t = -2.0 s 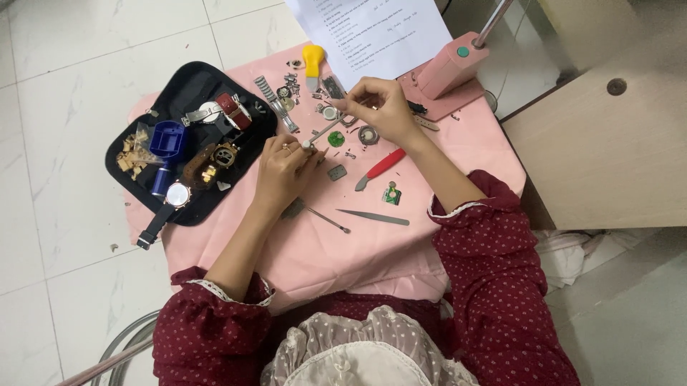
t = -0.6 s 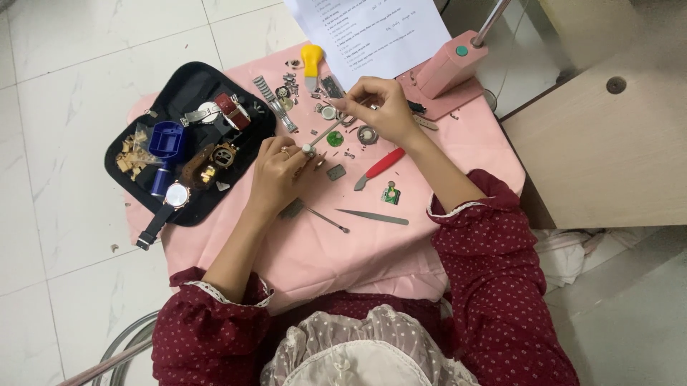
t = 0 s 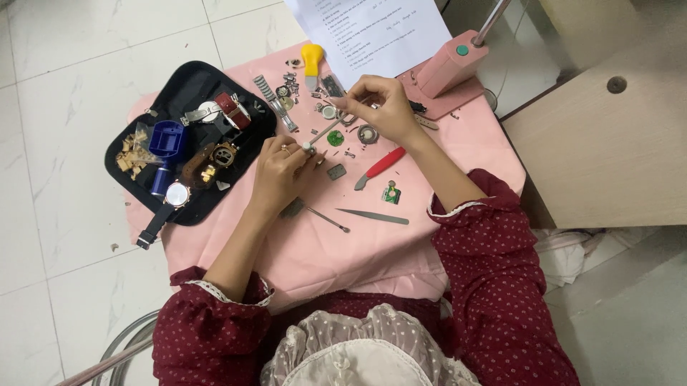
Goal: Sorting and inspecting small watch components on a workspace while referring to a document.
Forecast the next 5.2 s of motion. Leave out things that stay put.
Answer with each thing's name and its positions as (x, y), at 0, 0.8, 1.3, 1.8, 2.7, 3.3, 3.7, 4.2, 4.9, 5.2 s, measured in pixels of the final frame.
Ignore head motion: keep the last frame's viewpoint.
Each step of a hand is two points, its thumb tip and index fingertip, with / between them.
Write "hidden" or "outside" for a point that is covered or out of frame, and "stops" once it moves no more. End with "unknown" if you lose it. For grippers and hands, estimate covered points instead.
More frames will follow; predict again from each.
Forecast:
right hand: (335, 104)/(344, 105) (343, 93)/(361, 101) (338, 99)/(352, 103) (334, 102)/(345, 107) (334, 100)/(348, 111) stops

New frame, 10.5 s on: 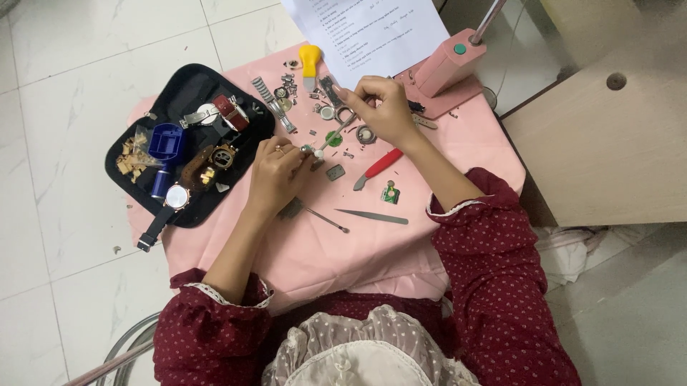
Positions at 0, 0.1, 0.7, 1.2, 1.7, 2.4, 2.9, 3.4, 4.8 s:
small watchmaker's hammer: (337, 133) (337, 133) (338, 133) (339, 133) (338, 134) (333, 128) (324, 127) stops
right hand: (337, 90)/(356, 112) (336, 91)/(355, 113) (338, 91)/(355, 112) (337, 90)/(355, 112) (337, 91)/(356, 112) (331, 100)/(341, 108) (328, 111)/(339, 117) (335, 100)/(343, 110) (328, 107)/(341, 116)

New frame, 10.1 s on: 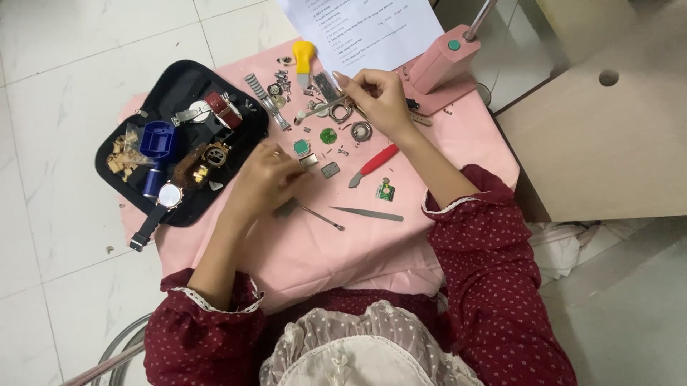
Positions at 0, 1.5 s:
small watchmaker's hammer: (323, 107) (437, 178)
right hand: (339, 78)/(354, 102) (453, 171)/(464, 171)

